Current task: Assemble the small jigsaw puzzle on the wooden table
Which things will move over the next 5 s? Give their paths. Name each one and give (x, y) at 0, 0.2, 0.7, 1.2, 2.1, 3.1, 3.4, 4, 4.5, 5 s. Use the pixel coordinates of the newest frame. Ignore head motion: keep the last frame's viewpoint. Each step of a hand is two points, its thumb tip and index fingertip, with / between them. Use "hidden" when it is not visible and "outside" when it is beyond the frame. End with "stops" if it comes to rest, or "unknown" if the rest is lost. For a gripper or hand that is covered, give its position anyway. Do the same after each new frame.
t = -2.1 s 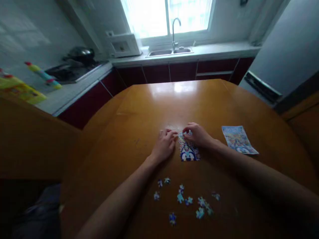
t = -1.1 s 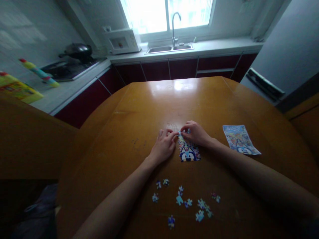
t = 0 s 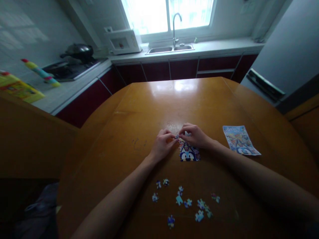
left hand: (178, 139)/(177, 140) (177, 138)/(178, 136) (177, 136)/(176, 139) (173, 136)/(177, 134) (174, 141)/(181, 133) (174, 139)/(178, 134) stops
right hand: (180, 136)/(180, 138) (182, 135)/(182, 137) (180, 136)/(178, 136) (182, 133)/(181, 133) (184, 133)/(181, 132) (187, 129)/(181, 132) (187, 132)/(181, 133) (196, 161)/(190, 162) (205, 221)/(201, 220) (204, 216)/(201, 218)

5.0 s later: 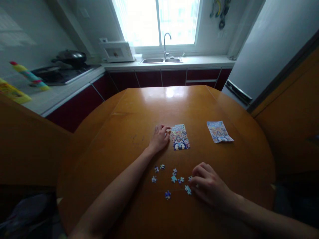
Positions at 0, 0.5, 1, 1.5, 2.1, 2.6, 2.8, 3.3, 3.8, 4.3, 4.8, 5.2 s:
light blue corner puzzle piece: (188, 190) (186, 190) (176, 126) (174, 126) stops
right hand: (193, 186)/(191, 188) (193, 190)/(191, 192) (178, 126)/(177, 126) (176, 125)/(175, 126) (176, 127)/(174, 128) (178, 123)/(173, 125) (176, 125)/(173, 128) (178, 121)/(174, 125) (179, 119)/(176, 123) (180, 136)/(175, 137) (174, 182)/(179, 180) (176, 179)/(177, 179)

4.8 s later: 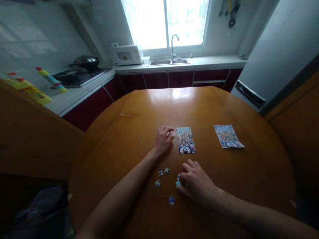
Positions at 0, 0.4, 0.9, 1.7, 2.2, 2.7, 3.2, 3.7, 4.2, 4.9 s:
purple and white puzzle piece: (160, 173) (160, 173) (160, 173) (160, 173) (160, 173) (160, 173) (160, 173) (160, 173) (159, 173) (159, 166)
left hand: (170, 133)/(174, 132) (170, 133)/(174, 132) (171, 133)/(175, 131) (171, 134)/(174, 133) (175, 133)/(177, 131) (165, 167)/(166, 164) (155, 182)/(157, 180) (158, 176)/(160, 174) (158, 174)/(161, 172) (158, 167)/(157, 167)
right hand: (178, 187)/(184, 186) (180, 184)/(182, 185) (189, 165)/(186, 168) (198, 149)/(195, 150) (199, 149)/(197, 150) (200, 150)/(197, 151) (199, 151)/(196, 153) stops

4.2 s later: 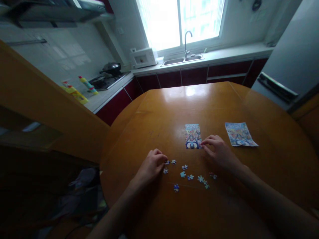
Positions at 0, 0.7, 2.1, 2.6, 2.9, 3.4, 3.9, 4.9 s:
purple and white puzzle piece: (167, 163) (166, 157) (184, 146) stops
dark blue puzzle piece: (176, 188) (176, 188) (176, 188) (176, 188) (176, 188) (176, 188) (176, 188) (178, 167)
left hand: (166, 163)/(168, 162) (166, 157)/(165, 157) (183, 148)/(184, 148) (182, 149)/(184, 149) (182, 149)/(185, 149) (180, 146)/(184, 147) (176, 140)/(183, 140) (174, 139)/(180, 140)
right hand: (204, 145)/(201, 148) (203, 146)/(200, 147) (193, 148)/(189, 147) (191, 150)/(186, 146) (191, 152)/(184, 147) (196, 144)/(191, 141) (185, 166)/(182, 165) (179, 168)/(179, 168)

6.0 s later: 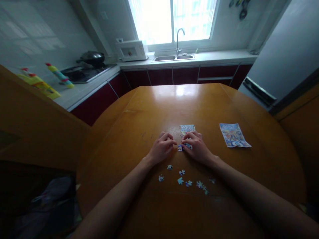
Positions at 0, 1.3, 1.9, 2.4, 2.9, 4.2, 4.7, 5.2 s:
right hand: (183, 145)/(182, 147) (189, 144)/(183, 144) (186, 146)/(181, 148) (190, 142)/(185, 144) (187, 147)/(180, 148) (188, 154)/(187, 159) (190, 182)/(189, 180) (185, 171)/(186, 173)

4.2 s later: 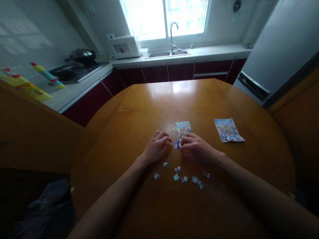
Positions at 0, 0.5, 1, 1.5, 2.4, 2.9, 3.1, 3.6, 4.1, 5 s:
blue and lilac puzzle piece: (177, 169) (177, 169) (177, 170) (180, 144) (176, 141) stops
right hand: (182, 151)/(182, 156) (185, 179)/(184, 177) (180, 168)/(182, 170) (181, 147)/(181, 148) (183, 145)/(176, 144) stops

